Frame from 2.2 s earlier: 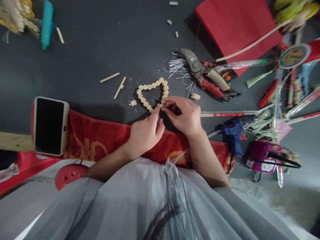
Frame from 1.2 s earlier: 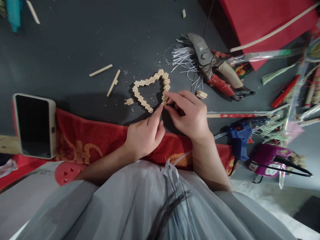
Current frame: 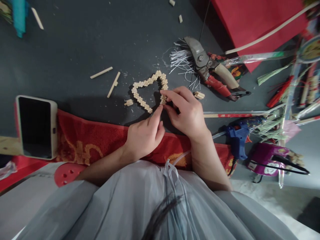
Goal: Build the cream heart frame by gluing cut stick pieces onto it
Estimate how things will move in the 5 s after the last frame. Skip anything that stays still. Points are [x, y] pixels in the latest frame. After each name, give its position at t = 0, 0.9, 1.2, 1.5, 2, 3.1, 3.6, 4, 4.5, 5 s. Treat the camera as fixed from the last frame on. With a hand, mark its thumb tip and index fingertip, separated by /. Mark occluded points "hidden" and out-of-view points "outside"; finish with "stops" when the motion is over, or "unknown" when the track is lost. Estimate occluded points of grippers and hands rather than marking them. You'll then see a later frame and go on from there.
cream heart frame of stick pieces: [150, 90] [150, 90] [150, 90] [150, 91] [151, 91] [153, 98] stops
small cream cluster of cut sticks: [163, 102] [163, 101] [163, 102] [163, 102] [162, 102] [162, 112] stops
left hand: [158, 123]/[161, 107] [158, 121]/[160, 106] [157, 121]/[162, 110] [135, 104]/[142, 93] [150, 77]/[162, 70] [149, 78]/[167, 79] [108, 87]/[127, 81] [136, 120]/[139, 116] [146, 121]/[147, 118] [147, 120]/[147, 121]
right hand: [169, 103]/[158, 93] [169, 102]/[159, 92] [169, 102]/[158, 92] [168, 104]/[159, 92] [168, 105]/[159, 93] [166, 115]/[161, 103] stops

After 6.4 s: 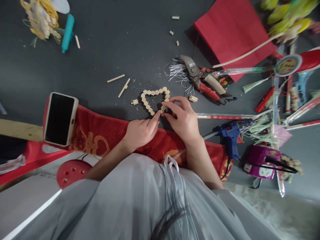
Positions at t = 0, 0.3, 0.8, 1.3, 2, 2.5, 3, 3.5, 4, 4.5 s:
left hand: [157, 123]/[160, 113] [157, 122]/[159, 114] [156, 122]/[159, 112] [155, 121]/[159, 112] [155, 122]/[160, 111] [155, 122]/[160, 112] [153, 123]/[159, 115] [147, 124]/[152, 127] [151, 122]/[161, 113] [151, 121]/[158, 114]

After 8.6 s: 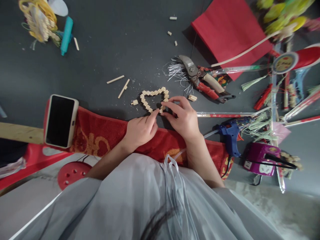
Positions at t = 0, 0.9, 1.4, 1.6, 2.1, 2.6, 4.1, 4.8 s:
left hand: [152, 120]/[158, 111] [153, 122]/[160, 113] [147, 117]/[153, 110] [147, 116]/[152, 108] [151, 115]/[154, 109] [149, 117]/[152, 113] [150, 119]/[141, 130] [147, 118]/[142, 127]
right hand: [164, 111]/[161, 104] [163, 112]/[161, 104] [160, 112]/[161, 104] [161, 112]/[162, 104] [161, 112]/[161, 104] [161, 112]/[161, 104] [166, 113]/[161, 103] [162, 116]/[163, 114]

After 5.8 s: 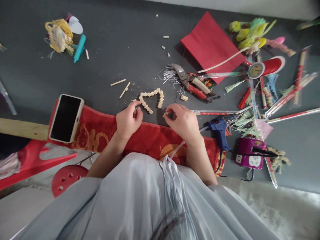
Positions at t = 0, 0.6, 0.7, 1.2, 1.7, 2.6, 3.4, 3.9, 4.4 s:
small cream cluster of cut sticks: [165, 111] [161, 114] [161, 116] [165, 126] [168, 130] [169, 129] [173, 122] [169, 123] [167, 123]
blue hot glue gun: [219, 129] [219, 129] [219, 129] [219, 129] [218, 125] [229, 126] [249, 140] [213, 145] [209, 143]
left hand: [138, 109]/[141, 103] [155, 121]/[158, 114] [156, 122]/[158, 115] [164, 129]/[164, 125] [166, 130]/[168, 130] [168, 130]/[169, 129] [176, 125]/[174, 119] [171, 128]/[169, 122] [169, 127]/[167, 121]
right hand: [168, 116]/[166, 114] [163, 117]/[162, 116] [162, 118]/[162, 117] [169, 126]/[167, 127] [215, 129]/[221, 124] [224, 134]/[232, 127] [234, 145]/[221, 143] [205, 156]/[192, 154] [201, 155]/[190, 156]

